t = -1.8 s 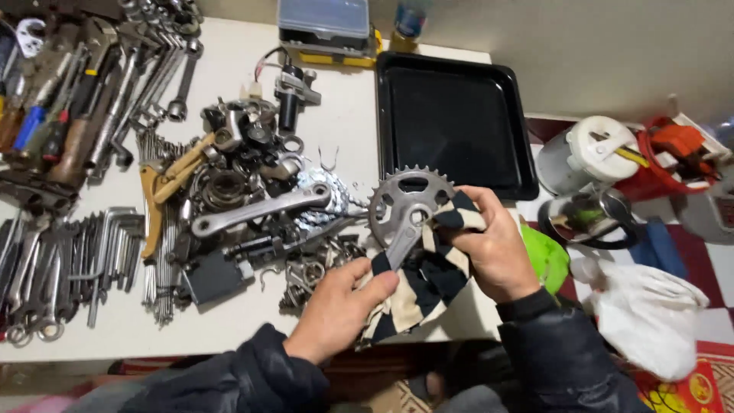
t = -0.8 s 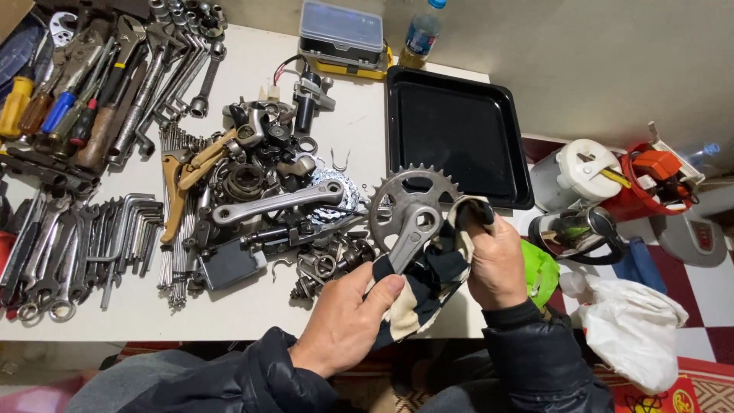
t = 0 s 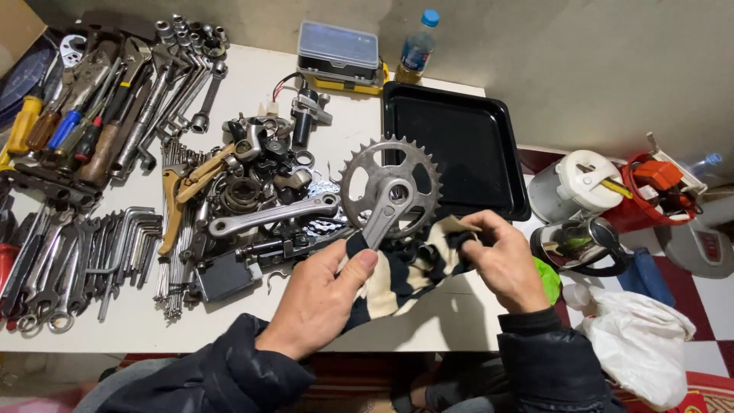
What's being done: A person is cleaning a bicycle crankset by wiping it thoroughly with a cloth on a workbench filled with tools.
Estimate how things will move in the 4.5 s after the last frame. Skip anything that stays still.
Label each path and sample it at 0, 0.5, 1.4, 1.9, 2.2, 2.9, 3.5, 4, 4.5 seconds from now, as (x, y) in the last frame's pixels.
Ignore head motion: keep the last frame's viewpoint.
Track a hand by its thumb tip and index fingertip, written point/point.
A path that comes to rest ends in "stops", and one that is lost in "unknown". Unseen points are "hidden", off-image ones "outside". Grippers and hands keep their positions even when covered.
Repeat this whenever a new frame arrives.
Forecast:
silver crank arm with chainring: (390, 200) (385, 192) (442, 243) (440, 240) (446, 239) (448, 236) (448, 234) (436, 221) (441, 231)
black and cream striped cloth: (413, 271) (443, 245) (452, 286) (457, 280) (466, 275) (472, 267) (477, 268) (469, 249) (460, 272)
left hand: (370, 251)/(353, 282) (365, 241)/(345, 273) (411, 281)/(399, 303) (413, 280)/(395, 305) (417, 280)/(382, 303) (423, 280)/(397, 305) (423, 274)/(390, 299) (414, 259)/(401, 289) (420, 273)/(409, 296)
right hand: (467, 250)/(458, 233) (525, 216)/(513, 200) (466, 213)/(473, 214) (472, 214)/(472, 199) (489, 204)/(484, 192) (491, 203)/(500, 195) (492, 208)/(506, 209) (483, 228)/(483, 214) (472, 222)/(468, 211)

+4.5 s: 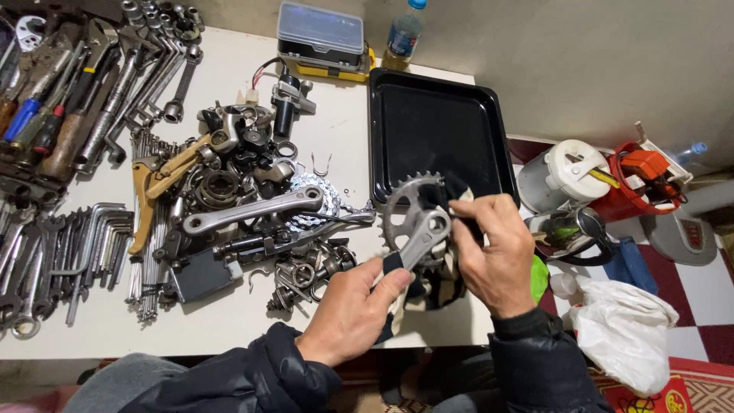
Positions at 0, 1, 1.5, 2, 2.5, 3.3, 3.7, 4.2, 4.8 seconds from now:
silver crank arm with chainring: (425, 228) (421, 232) (420, 241) (411, 248) (404, 247) (414, 244) (407, 250) (409, 249) (420, 241)
black and cream striped cloth: (445, 271) (438, 265) (434, 231) (420, 220) (398, 223) (411, 211) (395, 224) (400, 224) (426, 210)
left hand: (405, 272)/(393, 296) (403, 278)/(398, 290) (413, 292)/(387, 302) (413, 287)/(385, 298) (409, 284)/(385, 288) (413, 287)/(387, 292) stops
right hand: (457, 219)/(453, 207) (452, 231)/(447, 225) (449, 202)/(438, 195) (428, 218)/(424, 208) (413, 226)/(405, 223) (427, 212)/(424, 209) (395, 228)/(397, 225) (402, 220)/(406, 220) (435, 198)/(432, 197)

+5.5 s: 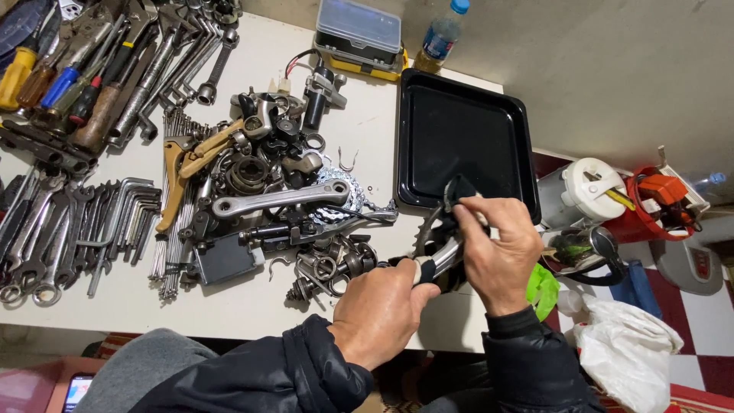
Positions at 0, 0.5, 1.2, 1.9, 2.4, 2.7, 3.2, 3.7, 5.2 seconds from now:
silver crank arm with chainring: (444, 243) (437, 247) (457, 234) (465, 242) (467, 242) (474, 244) (475, 247) (476, 235) (457, 222)
black and cream striped cloth: (454, 210) (435, 218) (499, 221) (500, 237) (500, 235) (508, 239) (510, 245) (525, 228) (501, 232)
left hand: (438, 290)/(407, 288) (435, 289)/(405, 288) (437, 278)/(422, 289) (440, 288)/(425, 298) (440, 285)/(430, 294) (444, 289)/(418, 307) (445, 291)/(427, 306) (448, 282)/(435, 299) (438, 271)/(440, 281)
right hand: (462, 204)/(461, 204) (442, 212)/(443, 209) (515, 198)/(518, 190) (497, 218)/(497, 206) (493, 223)/(495, 202) (513, 202)/(513, 216) (511, 208)/(520, 233) (533, 208)/(531, 207) (504, 220)/(503, 222)

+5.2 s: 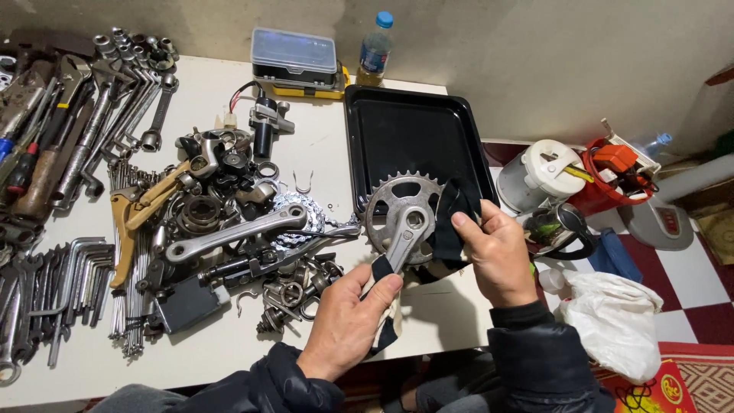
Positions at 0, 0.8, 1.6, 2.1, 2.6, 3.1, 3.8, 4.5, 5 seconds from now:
silver crank arm with chainring: (407, 225) (406, 223) (398, 224) (400, 221) (395, 216) (401, 217) (394, 205) (402, 205) (404, 208)
black and cream striped cloth: (451, 227) (441, 222) (433, 223) (437, 229) (438, 227) (437, 232) (418, 239) (424, 239) (427, 239)
left hand: (395, 276)/(401, 285) (401, 276)/(405, 265) (393, 275)/(396, 282) (391, 271)/(400, 273) (387, 266)/(398, 255) (392, 269)/(400, 273) (394, 260)/(383, 286) (391, 260)/(406, 289) (397, 276)/(413, 271)
right hand: (453, 215)/(453, 217) (433, 205)/(451, 220) (425, 220)/(438, 210) (438, 213)/(437, 205) (436, 218)/(435, 215) (448, 204)/(438, 209) (409, 227)/(420, 239) (419, 230)/(445, 247) (409, 222)/(418, 230)

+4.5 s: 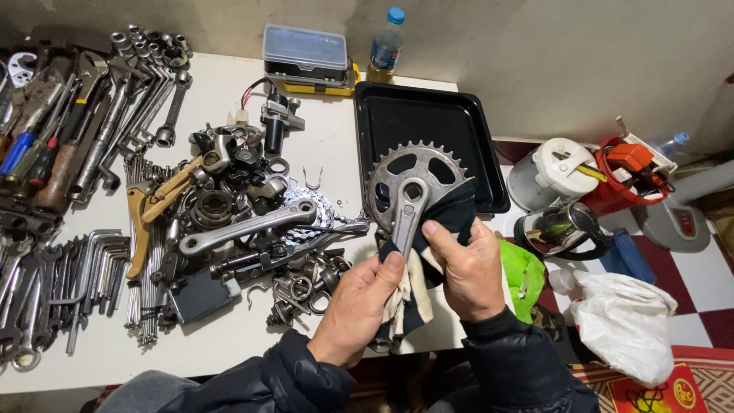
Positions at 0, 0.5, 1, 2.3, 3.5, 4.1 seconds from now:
silver crank arm with chainring: (412, 200) (413, 203) (411, 200) (430, 191) (429, 203) (411, 212)
black and cream striped cloth: (434, 234) (436, 234) (436, 229) (441, 233) (450, 235) (444, 233)
left hand: (400, 255)/(414, 284) (406, 271)/(421, 266) (395, 262)/(387, 298) (407, 264)/(414, 272) (414, 283)/(412, 291) (396, 248)/(394, 282)
right hand: (428, 225)/(454, 243) (418, 217)/(427, 225) (417, 229)/(430, 223) (447, 215)/(445, 197) (473, 198)/(474, 214) (458, 200)/(454, 193)

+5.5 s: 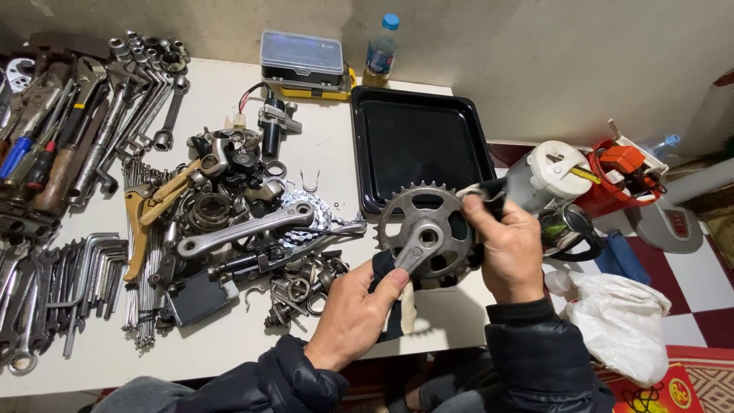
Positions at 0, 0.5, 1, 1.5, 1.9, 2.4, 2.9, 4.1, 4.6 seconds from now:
silver crank arm with chainring: (423, 239) (414, 231) (425, 233) (421, 231) (409, 220) (407, 219) (403, 221) (409, 222) (426, 237)
black and cream striped cloth: (478, 215) (451, 225) (462, 222) (459, 226) (448, 234) (449, 235) (442, 235) (459, 212) (460, 203)
left hand: (401, 271)/(411, 276) (396, 264)/(403, 279) (407, 270)/(417, 276) (403, 267)/(411, 276) (398, 255)/(404, 292) (395, 255)/(410, 267) (394, 256)/(407, 267) (396, 262)/(407, 251) (408, 274)/(411, 283)
right hand: (468, 200)/(468, 202) (450, 222)/(460, 180) (471, 193)/(467, 215) (469, 202)/(470, 213) (463, 211)/(454, 214) (459, 208)/(460, 218) (445, 218)/(456, 227) (457, 211)/(453, 194) (466, 207)/(454, 176)

